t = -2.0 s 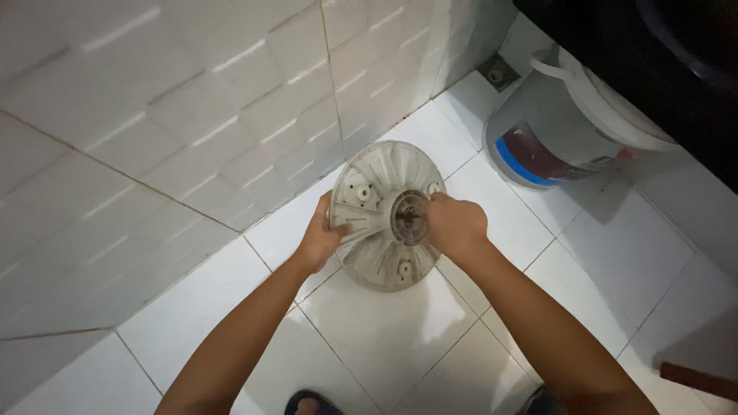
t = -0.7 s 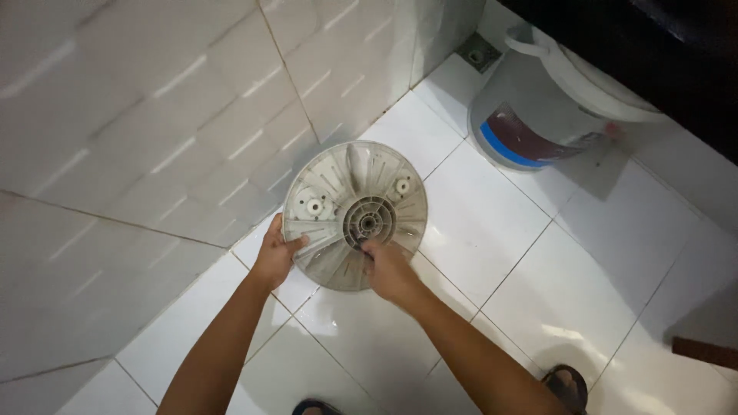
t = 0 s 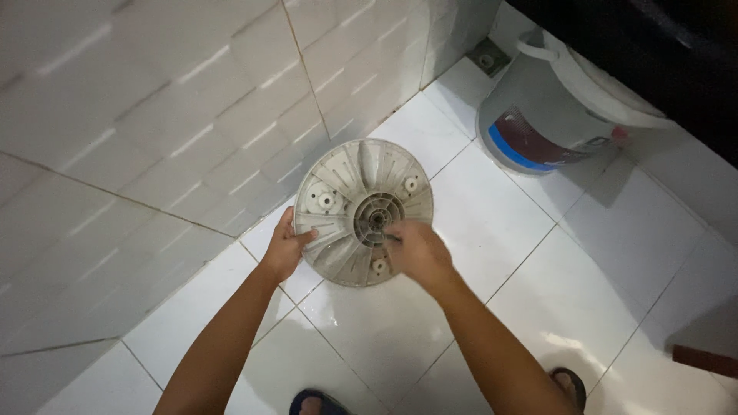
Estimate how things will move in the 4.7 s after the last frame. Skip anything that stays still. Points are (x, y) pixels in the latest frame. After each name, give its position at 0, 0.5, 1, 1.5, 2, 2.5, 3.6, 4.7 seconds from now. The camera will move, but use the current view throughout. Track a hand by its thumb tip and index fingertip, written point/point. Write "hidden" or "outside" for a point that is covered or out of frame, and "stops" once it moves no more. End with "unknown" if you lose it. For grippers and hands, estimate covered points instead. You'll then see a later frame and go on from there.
round gray washing machine pulsator: (364, 213) (359, 214) (356, 213) (350, 225) (362, 234) (363, 235) (365, 241) (365, 234)
black toothbrush: (389, 235) (362, 233) (367, 223) (388, 196) (384, 202) (395, 202) hidden (417, 209)
left hand: (317, 232)/(313, 207) (314, 232)/(309, 207) (312, 232)/(304, 201) (300, 217)/(296, 197) (317, 218)/(313, 192) (317, 221)/(316, 193) (326, 222)/(323, 191) (315, 225)/(313, 200)
right hand: (388, 249)/(385, 233) (366, 229)/(365, 224) (364, 231)/(373, 224) (398, 197)/(393, 194) (402, 204)/(402, 204) (419, 204)/(411, 202) (395, 220)/(388, 208) (430, 210)/(429, 205)

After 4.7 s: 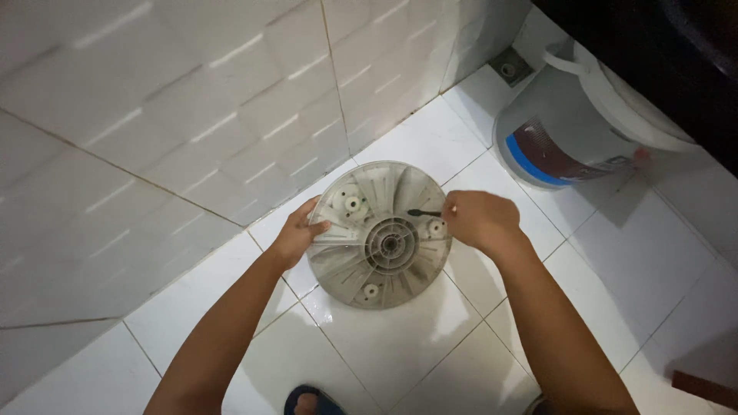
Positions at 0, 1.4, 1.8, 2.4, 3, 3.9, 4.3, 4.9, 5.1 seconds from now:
black toothbrush: (436, 213) (410, 221) (401, 214) (396, 221) hidden hidden (409, 215) hidden hidden
right hand: (450, 215)/(448, 211) (422, 218)/(420, 218) (420, 211)/(412, 213) (415, 222)/(410, 219) (402, 231)/(395, 220) (400, 229)/(395, 216) (427, 217)/(427, 215) (396, 232)/(393, 226) (402, 232)/(402, 226)

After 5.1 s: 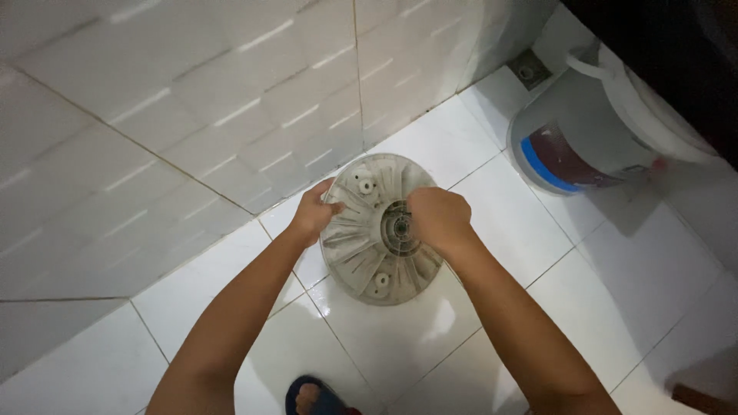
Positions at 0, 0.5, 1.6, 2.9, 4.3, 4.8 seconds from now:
right hand: (415, 224)/(415, 218) (411, 222)/(411, 220) (413, 226)/(415, 228) (411, 225)/(408, 230) (399, 251)/(403, 246) (395, 246)/(397, 240)

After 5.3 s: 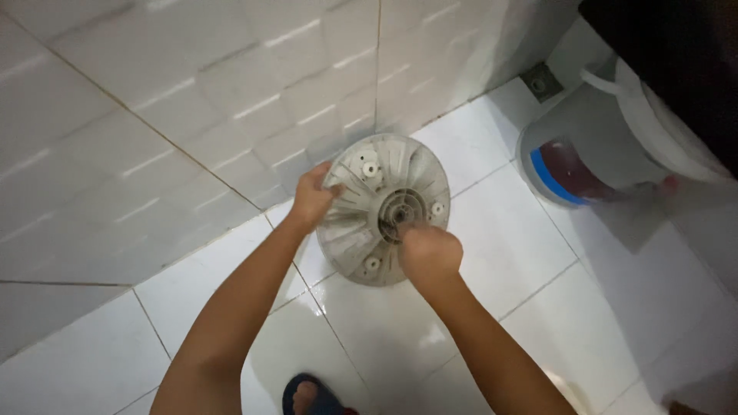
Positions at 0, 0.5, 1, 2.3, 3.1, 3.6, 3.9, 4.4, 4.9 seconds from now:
round gray washing machine pulsator: (384, 210) (377, 209) (386, 191) (383, 198) (391, 195) (388, 193) (391, 200) (384, 201) (384, 197)
black toothbrush: (398, 233) (386, 230) (387, 222) (398, 251) (402, 233) (399, 211) (394, 216) (406, 209) (400, 212)
left hand: (342, 186)/(333, 163) (328, 193)/(325, 177) (340, 186)/(338, 166) (332, 219)/(330, 192) (345, 200)/(344, 169) (343, 192)/(341, 166) (342, 192)/(337, 171) (337, 191)/(335, 172) (337, 189)/(332, 174)
right hand: (412, 244)/(412, 240) (400, 248)/(396, 239) (391, 246)/(391, 231) (409, 259)/(397, 248) (407, 242)/(403, 236) (406, 236)/(401, 220) (405, 234)/(403, 230) (421, 227)/(417, 220) (415, 235)/(412, 230)

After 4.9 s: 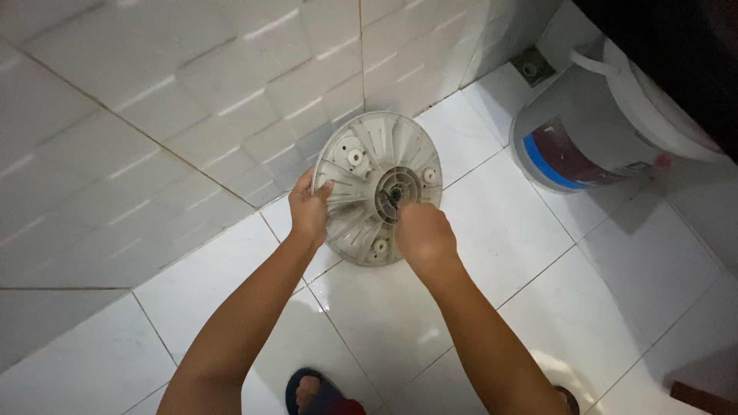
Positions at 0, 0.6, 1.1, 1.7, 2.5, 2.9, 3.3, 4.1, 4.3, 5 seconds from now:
round gray washing machine pulsator: (378, 189) (382, 186) (377, 189) (382, 187) (388, 190) (377, 184) (363, 192) (374, 188) (371, 192) (390, 190)
black toothbrush: (394, 204) hidden hidden (397, 224) (403, 231) (422, 237) (402, 244) (375, 228) (381, 231) (401, 228)
left hand: (330, 183)/(324, 167) (334, 181)/(328, 163) (332, 183)/(327, 170) (333, 179)/(329, 164) (339, 177)/(335, 164) (328, 177)/(324, 170) (296, 191)/(301, 204) (322, 186)/(313, 194) (321, 177)/(310, 188) (348, 173)/(336, 176)
right hand: (410, 226)/(407, 222) (389, 222)/(390, 215) (401, 216)/(392, 208) (411, 235)/(402, 225) (421, 252)/(410, 233) (442, 255)/(428, 236) (416, 263)/(409, 250) (385, 253)/(384, 245) (400, 254)/(392, 244) (413, 245)/(409, 241)

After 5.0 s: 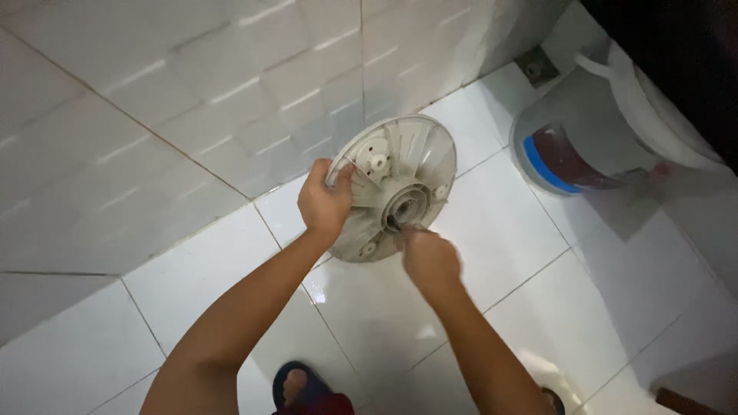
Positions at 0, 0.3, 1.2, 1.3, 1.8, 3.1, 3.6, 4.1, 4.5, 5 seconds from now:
round gray washing machine pulsator: (390, 189) (375, 188) (385, 188) (382, 190) (382, 190) (373, 187) (377, 186) (377, 187) (375, 193) (373, 195)
black toothbrush: (399, 227) (404, 234) (416, 232) (436, 225) (416, 226) (415, 195) (421, 205) (431, 220) (419, 210) (417, 219)
left hand: (348, 169)/(335, 172) (330, 167)/(315, 172) (346, 165)/(333, 171) (347, 166)/(334, 172) (351, 162)/(342, 166) (332, 157)/(318, 160) (341, 153)/(328, 154) (342, 153)/(330, 153) (352, 154)/(335, 145) (354, 150)/(339, 132)
right hand: (411, 245)/(407, 241) (415, 247)/(412, 242) (431, 241)/(425, 236) (447, 235)/(442, 230) (430, 237)/(425, 229) (434, 207)/(430, 201) (431, 216)/(432, 211) (440, 227)/(438, 226) (427, 217)/(422, 214) (428, 230)/(424, 227)

